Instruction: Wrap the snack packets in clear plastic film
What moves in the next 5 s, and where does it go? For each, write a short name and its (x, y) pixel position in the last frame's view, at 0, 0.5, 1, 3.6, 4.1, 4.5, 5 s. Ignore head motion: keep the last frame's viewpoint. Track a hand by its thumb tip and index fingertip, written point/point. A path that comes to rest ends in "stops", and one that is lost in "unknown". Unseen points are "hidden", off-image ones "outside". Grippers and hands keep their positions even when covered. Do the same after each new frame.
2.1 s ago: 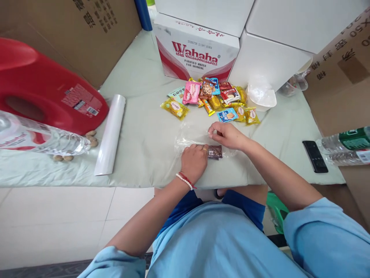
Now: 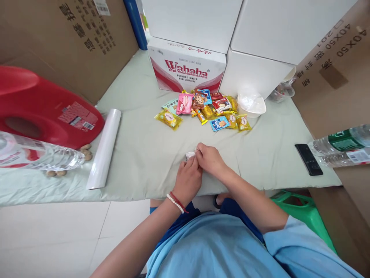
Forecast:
dark brown snack packet: (194, 158) (193, 158) (214, 161) hidden hidden (285, 89) (285, 89)
clear plastic film sheet: (191, 156) (193, 156) (212, 159) hidden hidden (285, 89) (285, 89)
clear plastic film sheet: hidden hidden hidden hidden (266, 71) (237, 113) (205, 162)
left hand: (197, 169)/(202, 165) (194, 158)/(192, 153) (214, 174)/(224, 168) unknown
right hand: (199, 151)/(199, 154) (200, 156)/(197, 156) (227, 160)/(219, 163) (270, 88)/(268, 89) (270, 71)/(269, 72) (244, 111)/(248, 115) (217, 159)/(214, 163)

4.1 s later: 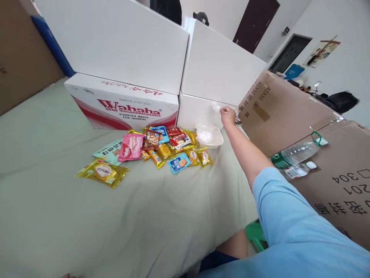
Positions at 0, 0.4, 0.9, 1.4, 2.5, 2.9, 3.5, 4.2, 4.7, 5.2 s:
clear plastic film sheet: (217, 110) (195, 157) (159, 241) (163, 250) (157, 231) (145, 243) (158, 235) (179, 235) (166, 243) (169, 247)
right hand: (220, 110)/(219, 111) (202, 156)/(207, 157) (176, 233)/(174, 232) (173, 243)/(176, 235) (166, 247)/(168, 245) (163, 261)/(162, 249) (180, 237)/(185, 232) (192, 225)/(194, 222) (189, 230)/(193, 226) (205, 204)/(209, 200)

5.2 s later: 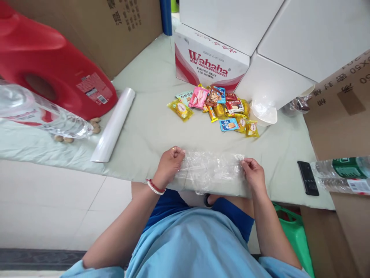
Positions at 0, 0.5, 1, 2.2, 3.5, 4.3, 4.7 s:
clear plastic film sheet: (210, 170) (202, 170) (213, 169) (210, 159) (207, 155) stops
pink snack packet: (198, 97) (198, 97) (198, 97) (198, 97) (185, 95) (209, 147) (219, 147)
left hand: (187, 150)/(182, 156) (190, 153)/(185, 161) (178, 158)/(174, 156) (203, 150)/(204, 138) (194, 146)/(195, 134) stops
right hand: (243, 159)/(244, 160) (220, 169)/(216, 166) (217, 135)/(219, 136) (226, 167)/(225, 154) (196, 102)/(189, 93) (215, 150)/(215, 142) (218, 157)/(218, 144)

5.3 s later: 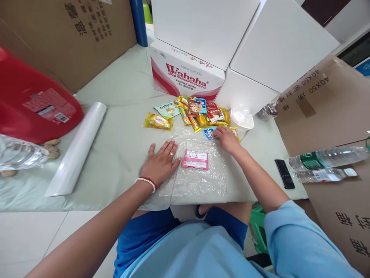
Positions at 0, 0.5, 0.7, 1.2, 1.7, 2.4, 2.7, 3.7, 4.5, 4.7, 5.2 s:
clear plastic film sheet: (198, 170) (197, 167) (198, 168) (196, 168) (195, 168) (195, 167) (195, 170) (194, 152) (188, 159) (196, 161) (195, 165)
pink snack packet: (195, 160) (195, 160) (195, 160) (195, 160) (195, 160) (195, 160) (195, 160) (195, 160) (198, 164) (197, 164) (194, 168)
light blue biscuit packet: (210, 133) (220, 126) (228, 118) (199, 159) (197, 159) (196, 162) (198, 163) (198, 163) (197, 163) (194, 161) (193, 165)
right hand: (218, 139)/(211, 133) (227, 128)/(226, 127) (233, 118)/(234, 121) (204, 154)/(206, 158) (192, 168)/(191, 153) (194, 174)/(193, 156) (218, 195)/(216, 186) (220, 152)/(218, 150) (198, 163)/(191, 160) (199, 169)/(188, 164) (197, 179)/(190, 168)

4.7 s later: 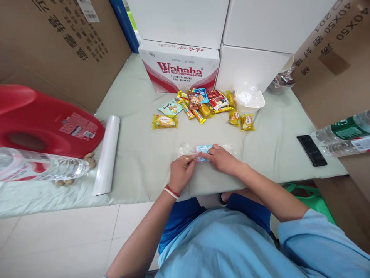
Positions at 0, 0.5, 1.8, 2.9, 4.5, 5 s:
clear plastic film sheet: (205, 152) (205, 155) (196, 157) (216, 160) (281, 75) (284, 76)
pink snack packet: (203, 154) (198, 157) (195, 157) (217, 159) (281, 75) (284, 76)
light blue biscuit packet: (203, 152) (203, 156) (196, 157) hidden hidden hidden
left hand: (192, 158)/(196, 158) (189, 155)/(185, 154) unknown
right hand: (209, 159)/(198, 156) (208, 168)/(200, 159) (200, 152)/(201, 155) (230, 162)/(224, 163) (288, 74)/(286, 77) (280, 90)/(280, 97)

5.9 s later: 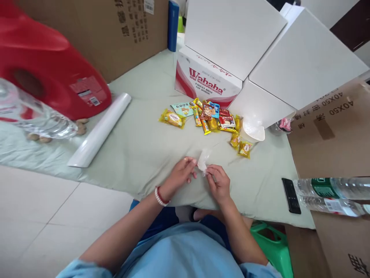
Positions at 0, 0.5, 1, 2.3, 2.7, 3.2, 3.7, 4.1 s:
clear plastic film sheet: (203, 161) (205, 168) (207, 171) (206, 178) (201, 181) (195, 180) (204, 181) (193, 184)
left hand: (197, 161)/(196, 164) (205, 174)/(201, 176) (196, 163)/(193, 165) (190, 163)/(189, 170) (181, 159)/(181, 165) (180, 159)/(179, 164) (171, 162)/(168, 161) (192, 193)/(189, 206)
right hand: (207, 174)/(203, 172) (203, 177)/(203, 173) (222, 172)/(221, 170) (229, 179)/(230, 180) (223, 191)/(226, 178) (219, 184)/(218, 185) (226, 177)/(227, 180) (221, 180)/(220, 184)

